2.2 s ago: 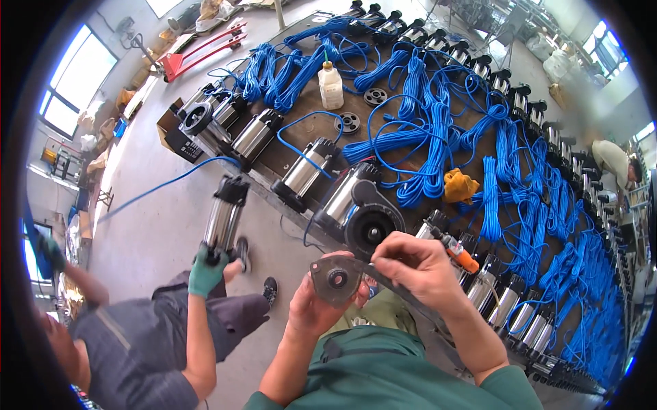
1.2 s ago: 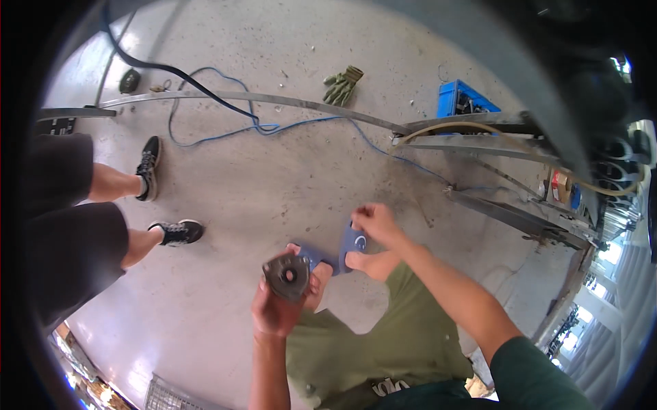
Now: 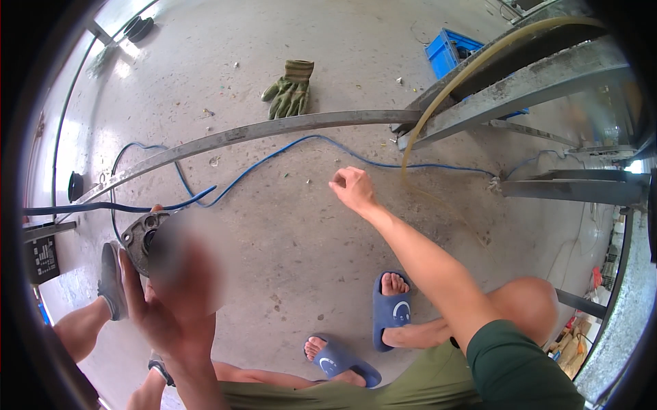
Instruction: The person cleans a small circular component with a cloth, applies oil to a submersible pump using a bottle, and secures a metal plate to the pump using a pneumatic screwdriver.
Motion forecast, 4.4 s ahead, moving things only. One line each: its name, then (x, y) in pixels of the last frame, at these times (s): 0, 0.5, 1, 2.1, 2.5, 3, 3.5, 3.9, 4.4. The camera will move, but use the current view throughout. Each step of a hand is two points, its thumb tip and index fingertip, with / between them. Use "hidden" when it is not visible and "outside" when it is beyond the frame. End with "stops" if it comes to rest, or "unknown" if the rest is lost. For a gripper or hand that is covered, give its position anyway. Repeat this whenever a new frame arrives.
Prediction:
dark metal plate with center hole: (152, 242) (148, 251) (137, 240) (145, 235) hidden hidden hidden hidden hidden
left hand: (125, 249)/(157, 208) (116, 258)/(148, 214) (106, 256)/(138, 208) (112, 246)/(143, 202) unknown
right hand: (338, 174)/(342, 174) (393, 144)/(395, 147) (309, 168)/(308, 159) (313, 189)/(318, 186) (219, 286)/(225, 286) unknown

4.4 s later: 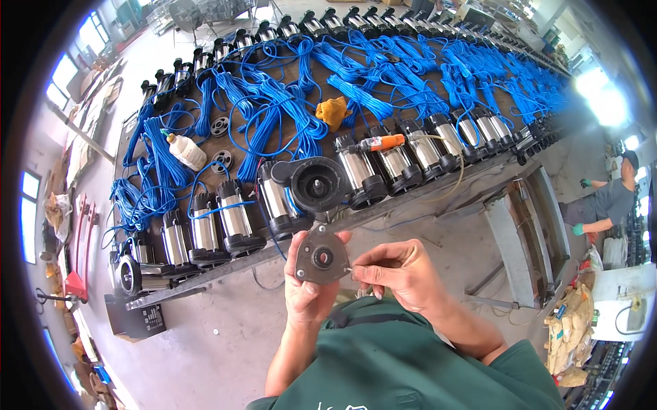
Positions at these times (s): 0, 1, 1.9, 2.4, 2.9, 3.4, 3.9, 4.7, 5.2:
dark metal plate with center hole: (322, 258) (324, 252) (346, 227) (347, 211) (330, 166) (394, 171) (410, 172) (396, 142) (406, 148)
plastic oil bottle with green nozzle: (187, 152) (187, 152) (187, 152) (187, 152) (187, 152) (189, 154) (213, 127) (256, 220) (271, 212)
small silver screw: (348, 270) (336, 272) (360, 217) hidden hidden hidden hidden hidden hidden
left hand: (315, 291)/(303, 227) (303, 265)/(323, 226) (317, 224)/(348, 215) (326, 204)/(357, 207) (263, 201)/(256, 193) (194, 160)/(173, 153) (222, 139)/(200, 125) (248, 259)/(230, 205) (254, 253)/(243, 197)
right hand: (360, 270)/(353, 267) (463, 252)/(468, 253) (375, 209)/(365, 184) (356, 222)/(333, 184) (336, 186)/(328, 145) (392, 186)/(400, 152) (404, 185)/(416, 159) (395, 154)/(401, 127) (405, 160)/(410, 133)

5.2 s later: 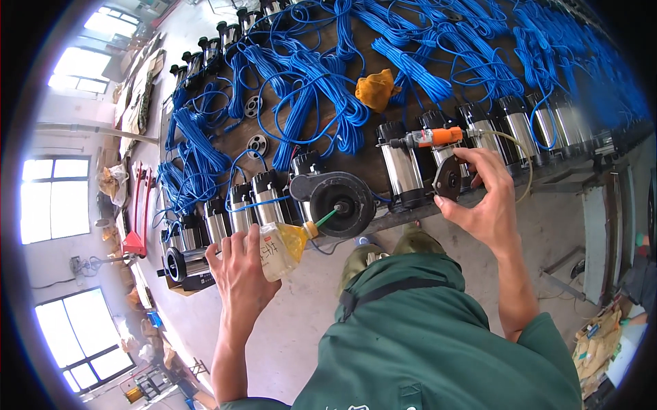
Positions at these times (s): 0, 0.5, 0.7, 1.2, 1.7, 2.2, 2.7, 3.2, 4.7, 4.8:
dark metal plate with center hole: (449, 179) (458, 191) (456, 194) (407, 207) (347, 216) (348, 210) (347, 209) (348, 205) (335, 209) (335, 209)
plastic oil bottle with green nozzle: (279, 250) (279, 246) (270, 242) (205, 141) (227, 138) (222, 139) stops
orange pneumatic screwdriver: (436, 136) (436, 136) (436, 136) (436, 136) (436, 136) (436, 136) (436, 136) (436, 136) (460, 133) (440, 118)
left hand: (272, 275)/(254, 227) (271, 272)/(253, 223) (269, 268)/(247, 222) (218, 138)/(196, 138) (240, 139)/(214, 141) (229, 183)/(211, 183) (280, 215)/(272, 206) (338, 217)/(335, 195) (438, 172)/(428, 172) (411, 165)/(403, 169)
right hand: (444, 198)/(459, 156) (455, 210)/(472, 169) (452, 211)/(469, 173) (398, 225)/(417, 183) (340, 228)/(340, 187) (347, 227)/(339, 188) (354, 224)/(337, 195) (431, 150)/(432, 149) (426, 155)/(439, 128) (404, 146)/(415, 113)

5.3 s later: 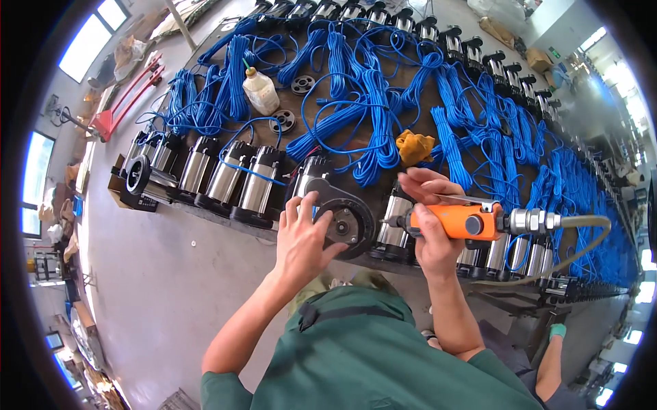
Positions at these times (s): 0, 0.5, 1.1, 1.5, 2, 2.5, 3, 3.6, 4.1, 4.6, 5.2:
orange pneumatic screwdriver: (455, 221) (399, 192) (390, 167) (386, 161) (377, 167) (365, 148) (353, 152) (349, 149) (351, 152) (411, 183) (398, 197)
right hand: (419, 204)/(429, 178) (354, 202)/(351, 180) (344, 185)/(342, 162) (339, 182)/(337, 161) (333, 188)/(332, 170) (330, 177)/(326, 164) (324, 183)/(323, 171) (322, 181)/(320, 171) (324, 181)/(320, 167) (360, 210)/(359, 190) (351, 221)/(351, 203)

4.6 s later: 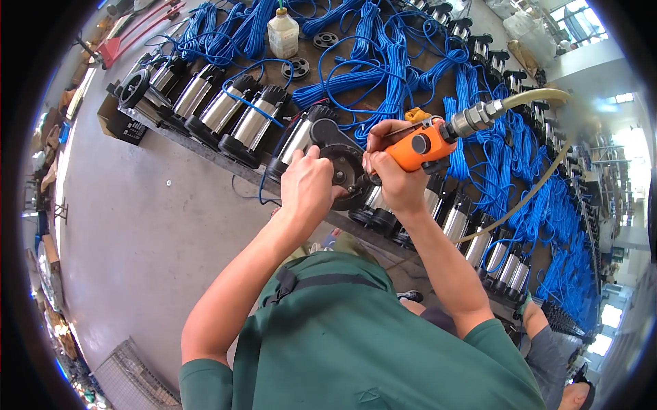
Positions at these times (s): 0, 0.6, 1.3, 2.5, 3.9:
orange pneumatic screwdriver: (420, 147) (402, 157) (404, 159) (385, 123) (357, 146)
right hand: (369, 154)/(373, 132) (355, 165)/(361, 144) (358, 165)/(362, 144) (342, 131)/(341, 101) (314, 163)/(313, 138)

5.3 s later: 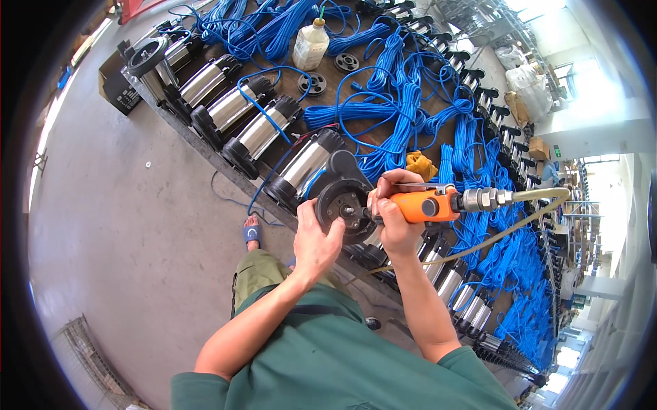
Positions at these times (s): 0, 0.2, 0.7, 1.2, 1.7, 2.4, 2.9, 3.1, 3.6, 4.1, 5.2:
orange pneumatic screwdriver: (424, 206) (428, 217) (422, 199) (422, 188) (426, 209) (403, 184) (427, 181) (424, 185) (424, 194) (422, 185) (434, 177)
right hand: (382, 200)/(392, 174) (373, 206)/(382, 178) (373, 192)/(379, 162) (381, 188)/(387, 162) (377, 203)/(386, 174) (360, 187)/(365, 160) (376, 183)/(380, 155) (383, 188)/(386, 162) (383, 195)/(387, 168) (369, 183)/(371, 156) (384, 177)/(386, 149)

